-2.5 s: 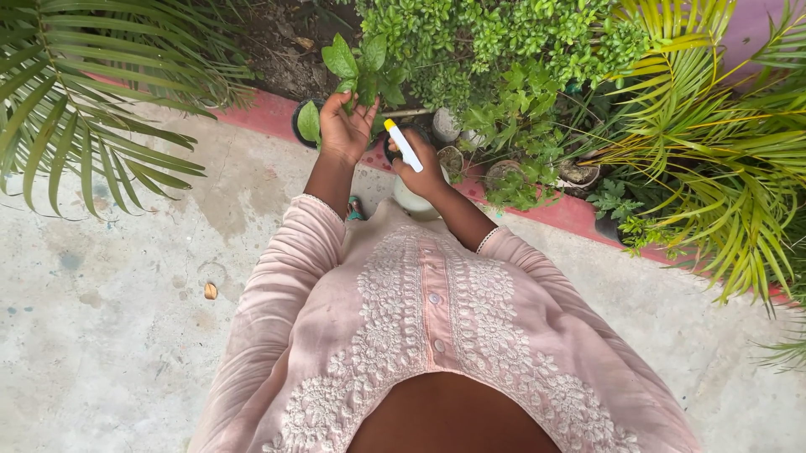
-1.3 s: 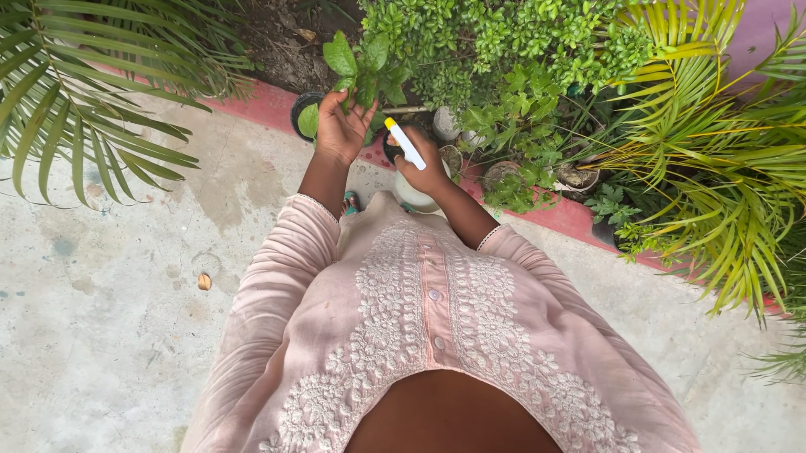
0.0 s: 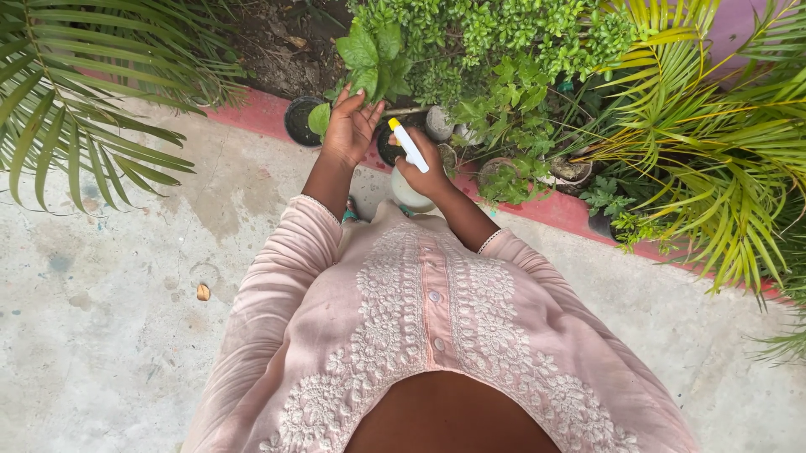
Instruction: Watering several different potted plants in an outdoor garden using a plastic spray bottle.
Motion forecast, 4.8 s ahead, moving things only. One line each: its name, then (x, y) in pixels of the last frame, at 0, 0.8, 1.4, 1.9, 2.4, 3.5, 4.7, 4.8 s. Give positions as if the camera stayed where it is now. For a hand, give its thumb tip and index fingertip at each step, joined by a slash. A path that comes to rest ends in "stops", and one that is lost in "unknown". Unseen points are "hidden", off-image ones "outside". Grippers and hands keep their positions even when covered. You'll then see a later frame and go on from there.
left hand: (361, 93)/(357, 75) (365, 93)/(362, 70) (377, 98)/(369, 69) (369, 93)/(358, 66) (370, 89)/(364, 69) (402, 108)/(366, 77) (338, 90)/(358, 84) (340, 82)/(363, 77)
right hand: (399, 158)/(395, 136) (401, 156)/(398, 141) (398, 156)/(394, 142) (405, 152)/(401, 134) (402, 152)/(400, 138) (410, 155)/(410, 134) (393, 169)/(385, 150) (394, 168)/(389, 154)

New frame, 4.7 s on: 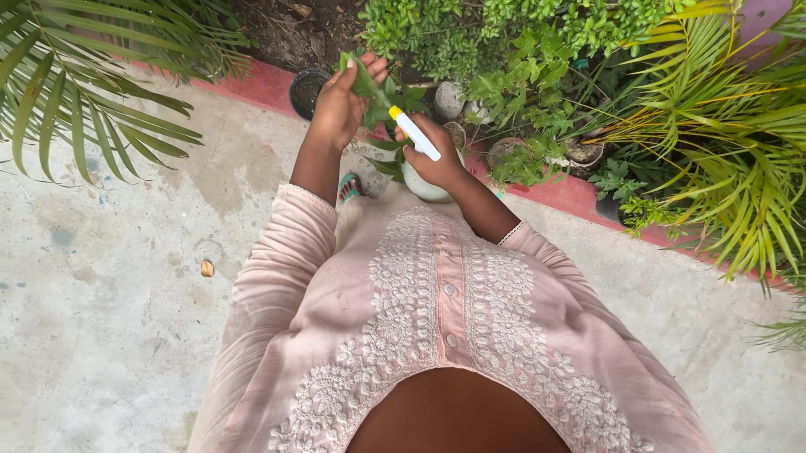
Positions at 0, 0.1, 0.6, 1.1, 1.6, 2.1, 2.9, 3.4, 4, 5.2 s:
left hand: (351, 61)/(372, 55) (353, 53)/(378, 47) (357, 38)/(380, 28) (358, 38)/(379, 29) (356, 38)/(382, 30) (355, 34)/(375, 27) (364, 56)/(385, 58) (354, 46)/(373, 40) (352, 44)/(373, 39) (347, 44)/(361, 37)
right hand: (406, 149)/(399, 129) (407, 148)/(403, 133) (415, 139)/(410, 119) (413, 144)/(410, 130) (415, 133)/(410, 111) (417, 133)/(414, 119) (417, 139)/(415, 116) (421, 132)/(416, 117) (409, 127)/(406, 108) (413, 139)/(411, 116)

